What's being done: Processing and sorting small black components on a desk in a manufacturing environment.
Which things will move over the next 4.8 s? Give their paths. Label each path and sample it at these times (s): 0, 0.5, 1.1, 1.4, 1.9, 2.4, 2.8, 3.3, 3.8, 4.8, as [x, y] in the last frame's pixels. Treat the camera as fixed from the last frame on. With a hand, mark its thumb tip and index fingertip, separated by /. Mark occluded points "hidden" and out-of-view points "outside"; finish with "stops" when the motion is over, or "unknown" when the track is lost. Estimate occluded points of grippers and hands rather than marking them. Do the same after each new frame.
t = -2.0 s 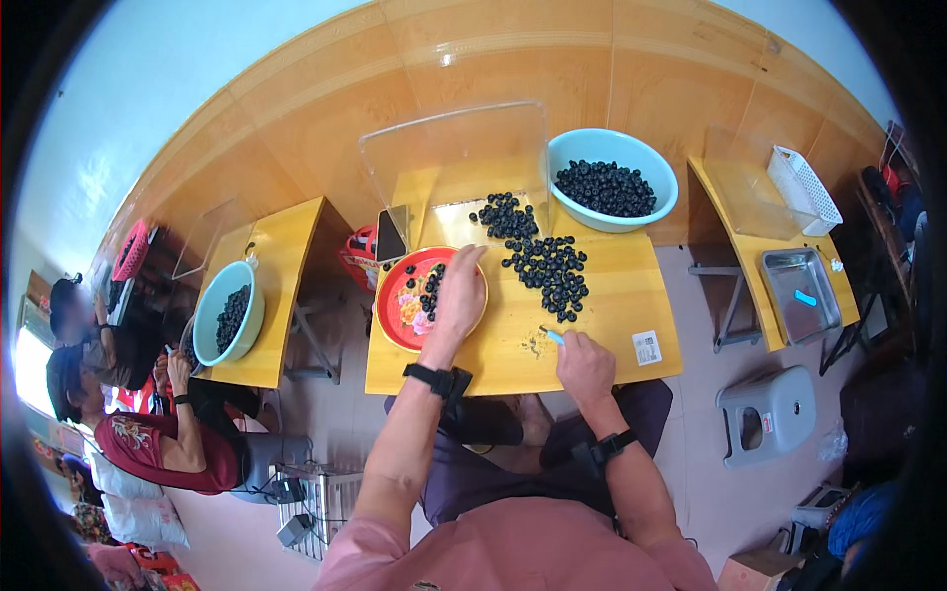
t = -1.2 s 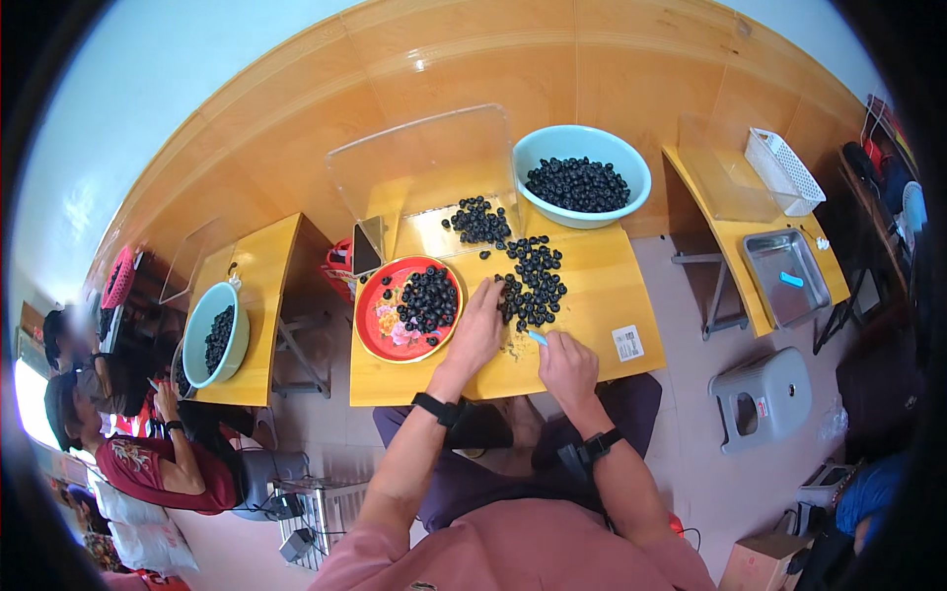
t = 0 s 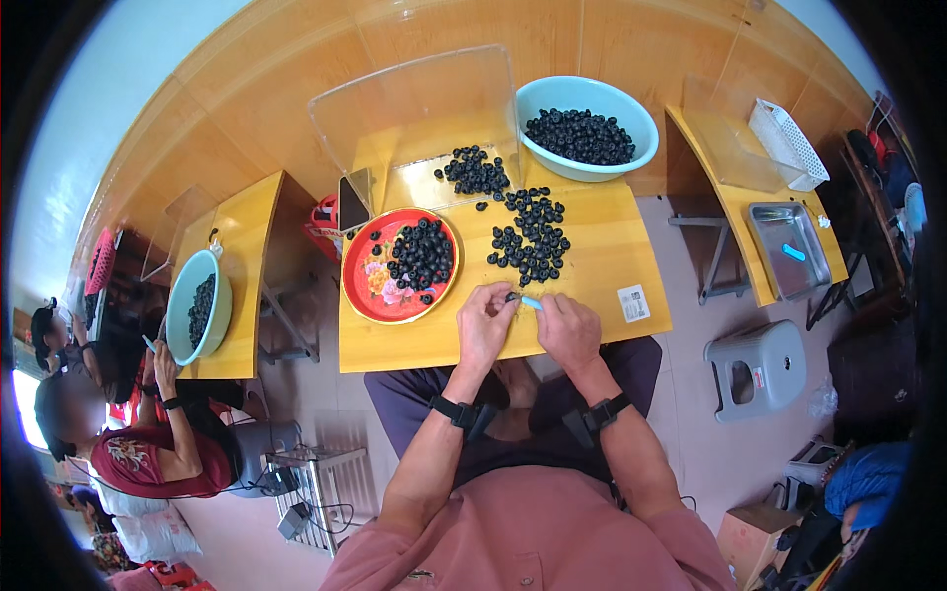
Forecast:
small black oval piece: hidden hidden hidden hidden [521, 278] [509, 298] [509, 297] [510, 296] [512, 299] [477, 277]
left hand: [516, 302]/[508, 286] [516, 305]/[509, 286] [512, 302]/[508, 291] [447, 271]/[441, 259] [529, 285]/[522, 268] [516, 302]/[510, 292] [515, 302]/[509, 293] [516, 302]/[510, 293] [515, 304]/[509, 287] [480, 281]/[474, 271]

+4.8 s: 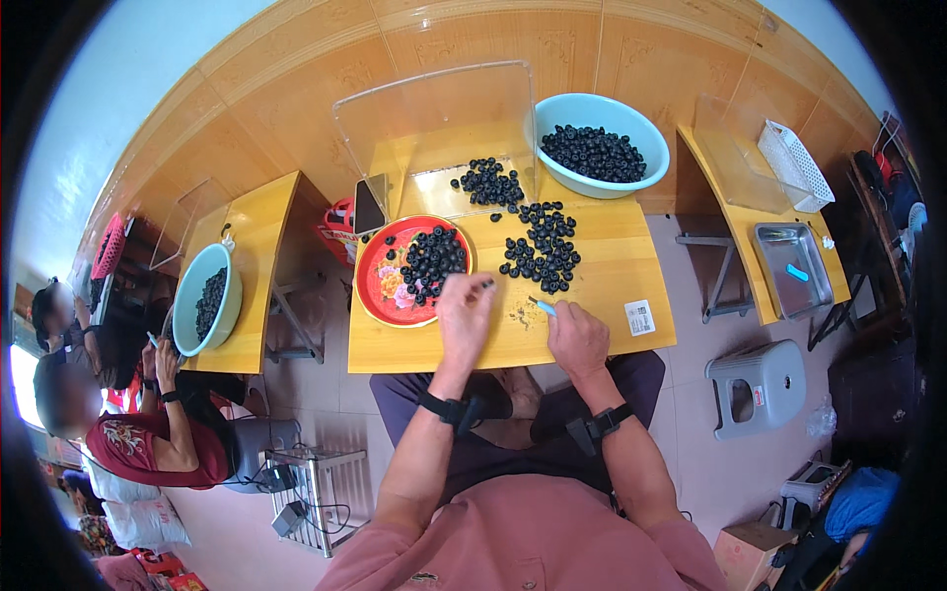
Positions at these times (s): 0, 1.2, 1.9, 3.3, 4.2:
small black oval piece: hidden hidden hidden [510, 273] [523, 307]
left hand: [491, 290]/[486, 280] [521, 312]/[517, 291] [524, 314]/[517, 295] [514, 281]/[507, 269] [524, 314]/[521, 293]

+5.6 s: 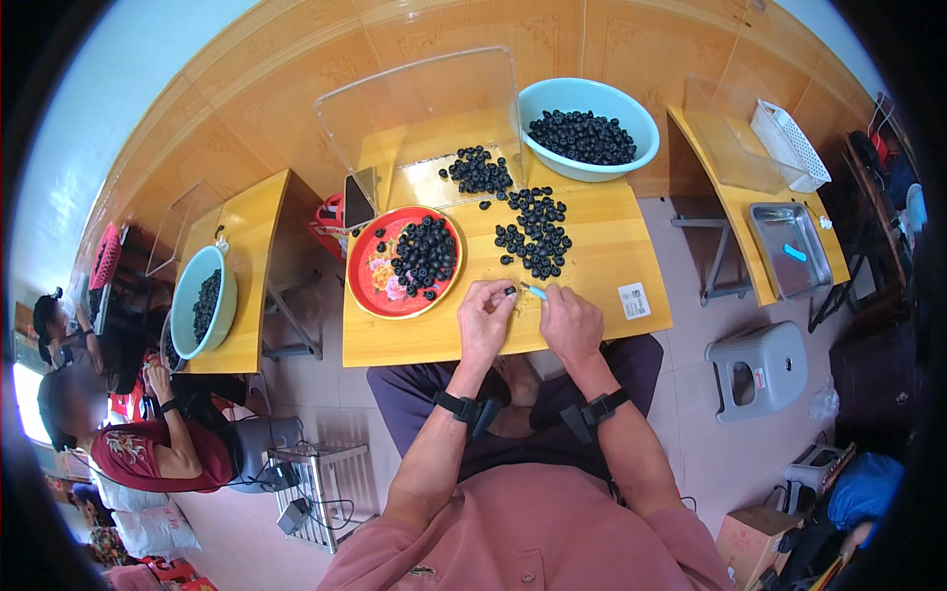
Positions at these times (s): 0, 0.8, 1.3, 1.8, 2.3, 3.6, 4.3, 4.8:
small black oval piece: hidden [502, 258] [513, 290] [518, 293] [517, 293] hidden hidden hidden
left hand: [512, 297]/[506, 281] [507, 264]/[501, 253] [516, 295]/[511, 282] [519, 299]/[514, 280] [520, 300]/[513, 279] [539, 279]/[524, 271] [516, 296]/[511, 287] [520, 302]/[513, 281]

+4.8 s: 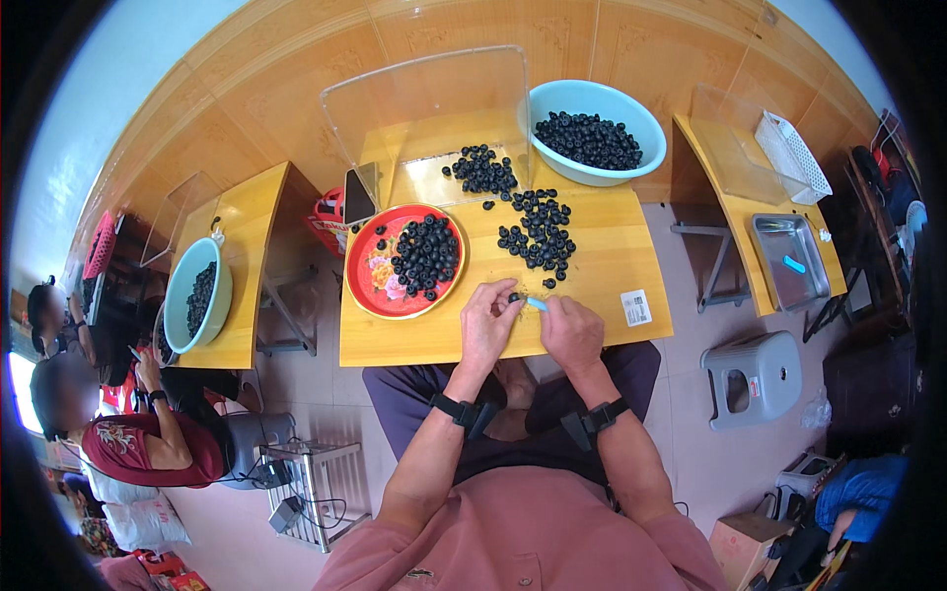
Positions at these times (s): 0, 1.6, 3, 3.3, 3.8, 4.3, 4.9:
small black oval piece: [513, 297] [494, 288] hidden hidden hidden hidden hidden
left hand: [519, 304]/[512, 282] [501, 295]/[497, 284] [516, 304]/[511, 292] [519, 306]/[513, 288] [516, 304]/[506, 288] [518, 305]/[509, 289] [454, 271]/[451, 260]

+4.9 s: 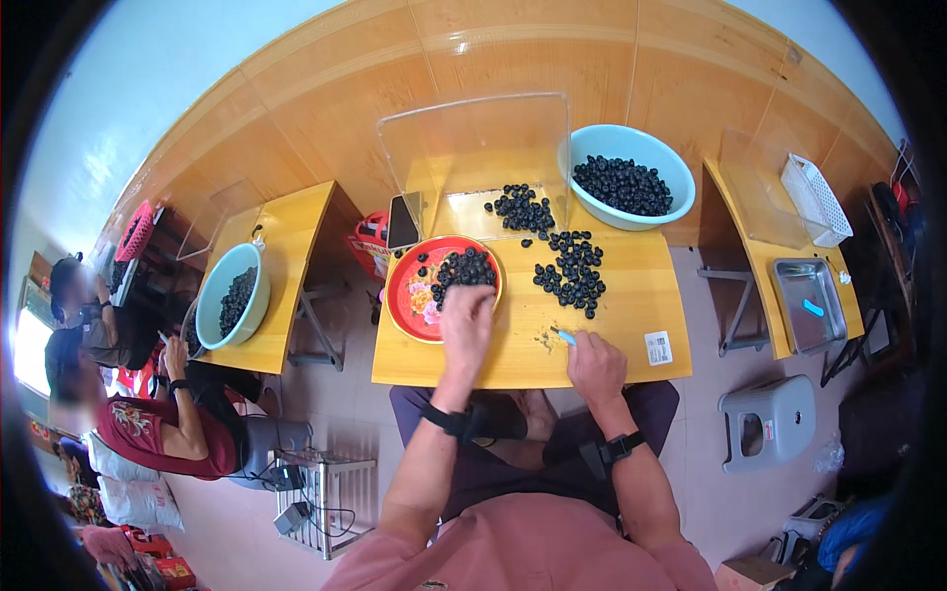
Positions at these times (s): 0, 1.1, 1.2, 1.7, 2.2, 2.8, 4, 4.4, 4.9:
small blue-handled knife: [564, 335] [570, 335] [570, 336] [571, 334] [561, 340] [566, 333] [573, 325] [585, 309] [593, 298]
left hand: [489, 302]/[487, 291] [560, 306]/[554, 293] [559, 305]/[552, 292] [544, 333]/[544, 317] [548, 338]/[543, 323] [548, 337]/[538, 323] [458, 442]/[441, 413] [450, 440]/[434, 410] [445, 444]/[430, 418]
right hand: [572, 342]/[579, 344] [575, 341]/[584, 346] [576, 342]/[584, 348] [576, 340]/[584, 344] [571, 344]/[578, 350] [570, 342]/[578, 346] [577, 338]/[585, 338] [587, 319]/[596, 318] [591, 306]/[602, 301]

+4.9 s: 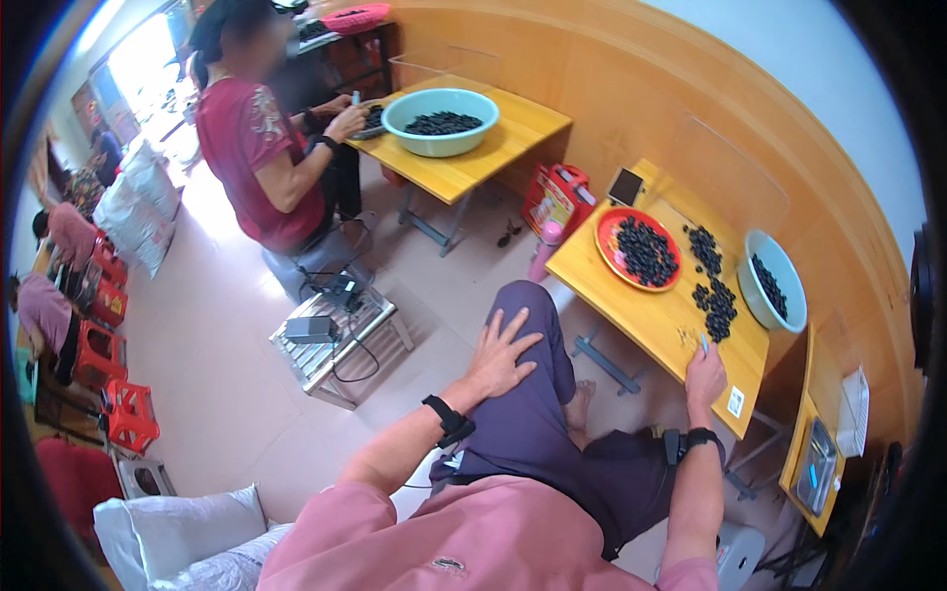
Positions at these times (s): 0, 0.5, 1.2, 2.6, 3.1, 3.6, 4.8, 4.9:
small blue-handled knife: [704, 343] [702, 345] [682, 345] [684, 358] [678, 351] stops
left hand: [531, 367]/[538, 337] [557, 408]/[573, 374] [560, 448]/[596, 420] [647, 340]/[654, 332] [671, 307]/[678, 302] [662, 329]/[664, 322] [669, 344]/[678, 326] [668, 345]/[677, 328]
right hand: [701, 347]/[706, 350] [700, 347]/[704, 351] [680, 353]/[687, 355] [684, 364]/[686, 372] [679, 360]/[683, 366] [675, 362]/[680, 368] [682, 358]/[686, 358] [681, 358]/[685, 359]

